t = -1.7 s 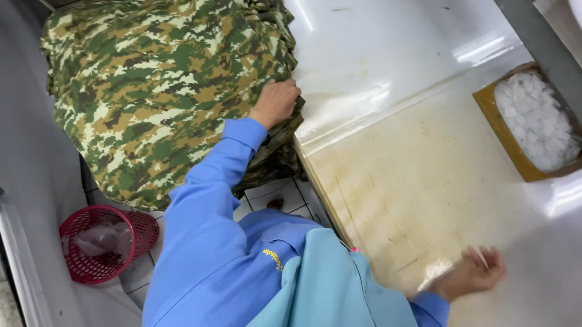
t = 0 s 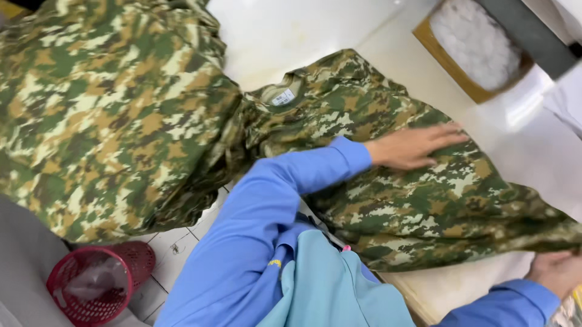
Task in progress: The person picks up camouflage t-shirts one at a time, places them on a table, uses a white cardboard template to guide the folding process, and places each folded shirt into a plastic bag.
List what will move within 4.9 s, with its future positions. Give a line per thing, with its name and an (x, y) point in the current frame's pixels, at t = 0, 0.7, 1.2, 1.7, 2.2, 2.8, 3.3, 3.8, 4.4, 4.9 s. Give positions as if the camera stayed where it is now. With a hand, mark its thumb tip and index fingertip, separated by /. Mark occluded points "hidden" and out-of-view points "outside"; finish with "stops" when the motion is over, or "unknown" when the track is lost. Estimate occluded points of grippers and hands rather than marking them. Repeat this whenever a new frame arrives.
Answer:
camouflage t-shirt: (400, 177) (421, 182) (445, 177) (474, 170) (437, 162) (437, 162) (425, 165) (414, 143) stops
white cardboard template: hidden hidden hidden hidden hidden hidden hidden outside outside (530, 106)
left hand: (434, 161)/(460, 132) outside unknown

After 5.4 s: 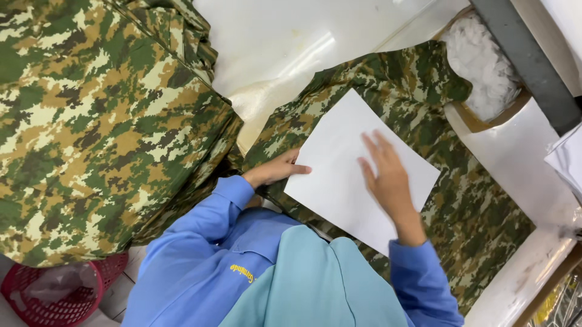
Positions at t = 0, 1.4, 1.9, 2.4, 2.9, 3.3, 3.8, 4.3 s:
camouflage t-shirt: (423, 186) (423, 186) (423, 186) (423, 186) (423, 186) (428, 195) (448, 226) (444, 218)
white cardboard template: (359, 168) (342, 152) (341, 150) (341, 149) (339, 150) (374, 125) stops
left hand: (315, 172)/(319, 162) (274, 150)/(278, 136) (270, 145)/(269, 136) (271, 147)/(268, 139) (266, 149)/(261, 138) (271, 201)/(257, 180) (323, 164)/(315, 181) (300, 143)/(293, 102)
right hand: (358, 165)/(365, 141) (376, 115)/(377, 112) (373, 112)/(375, 104) (372, 114)/(376, 104) (375, 113)/(379, 102) (385, 200)/(382, 177) (377, 216)/(378, 188) (377, 215)/(393, 204)

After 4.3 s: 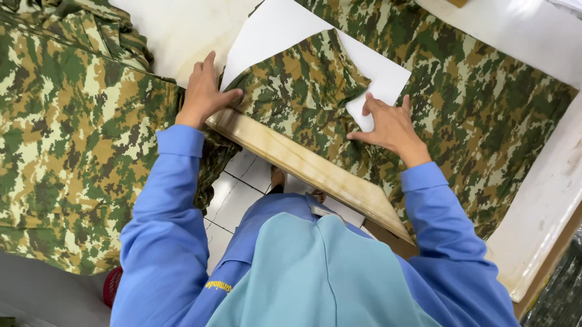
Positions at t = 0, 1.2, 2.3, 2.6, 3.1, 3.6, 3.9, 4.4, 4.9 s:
camouflage t-shirt: (423, 114) (405, 113) (415, 97) (405, 101) (405, 106) (392, 122) (394, 119) (397, 125) (403, 124)
left hand: (243, 93)/(218, 54) (343, 118)/(343, 112) outside outside (303, 65)/(304, 67) (337, 97)/(341, 81) (347, 115)/(348, 104) (380, 101)/(379, 106) (384, 102)/(381, 104)
right hand: (350, 138)/(367, 122) (505, 201)/(506, 205) (567, 119)/(574, 99) (542, 92)/(545, 88) (541, 167)/(546, 163) (513, 190)/(513, 181) (512, 188)/(512, 180) (524, 193)/(520, 186) (528, 200)/(523, 191)

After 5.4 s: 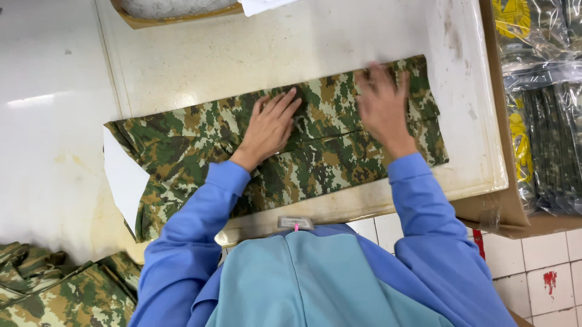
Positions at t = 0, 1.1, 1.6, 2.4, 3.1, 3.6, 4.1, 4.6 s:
camouflage t-shirt: (291, 145) (222, 179) (202, 186) (194, 161) (200, 161) (207, 181) (222, 193) (222, 189)
small clear plastic clip: hidden hidden hidden hidden (111, 105) (107, 199) (111, 203) (115, 208)
left hand: (290, 129)/(299, 110) (141, 218)/(126, 211) (132, 195)/(140, 199) (124, 188)/(123, 203) (137, 187)/(138, 184) (142, 196)/(139, 189) (157, 196)/(153, 186) (158, 197)/(154, 187)
right hand: (370, 99)/(367, 79) (204, 216)/(210, 210) (129, 201)/(124, 187) (119, 35)/(96, 30) (101, 105)/(91, 105) (98, 203)/(94, 208) (99, 213)/(106, 220) (103, 208)/(96, 218)

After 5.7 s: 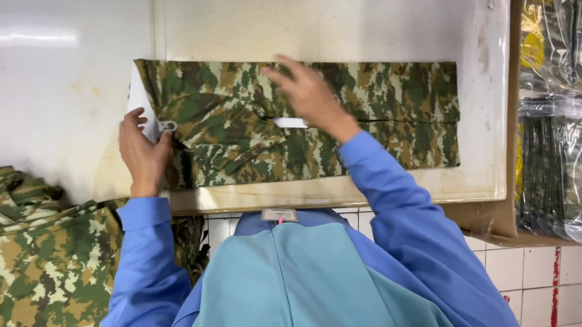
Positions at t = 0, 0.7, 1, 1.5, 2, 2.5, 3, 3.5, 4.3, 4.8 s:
camouflage t-shirt: (305, 123) (317, 123) (328, 130) (189, 148) (239, 132) (262, 137) (260, 129) (252, 3) (259, 111) (259, 118)
white cardboard template: (140, 100) (142, 131) (142, 131) (116, 137) (201, 56) (248, 54) (246, 49) (258, 105) (276, 190) hidden
left hand: (175, 136)/(156, 116) (314, 133)/(313, 126) (310, 138)/(310, 130) (188, 188)/(179, 193) (196, 114)/(189, 119) (207, 78)/(192, 73) (198, 68)/(184, 65) (47, 65)/(45, 45) (257, 205)/(257, 188) (260, 201)/(267, 194)
right hand: (287, 92)/(270, 77) (461, 111)/(455, 109) (524, 91)/(515, 77) (109, 136)/(100, 126) (268, 91)/(284, 97) (301, 59)/(309, 55) (297, 41)/(305, 45) (437, 5)/outside (326, 174)/(314, 165) (316, 208)/(300, 191)

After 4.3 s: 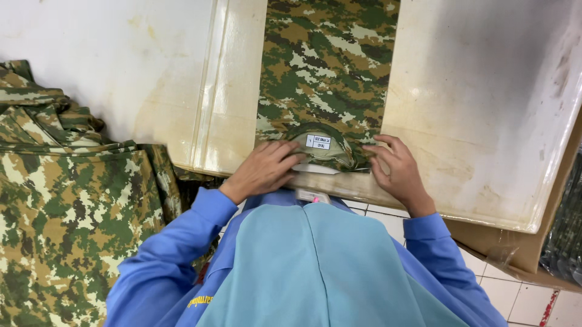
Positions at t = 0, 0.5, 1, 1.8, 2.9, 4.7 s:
white cardboard template: (316, 169) hidden hidden hidden hidden (323, 203)
clear plastic bag with yellow print: hidden hidden outside hidden (303, 130) outside
left hand: (296, 179)/(302, 163) (301, 176)/(308, 171) (298, 187)/(310, 173) (265, 101)/(285, 69) (258, 88)/(235, 87) unknown
right hand: (375, 163)/(364, 152) (360, 195)/(345, 174) outside unknown

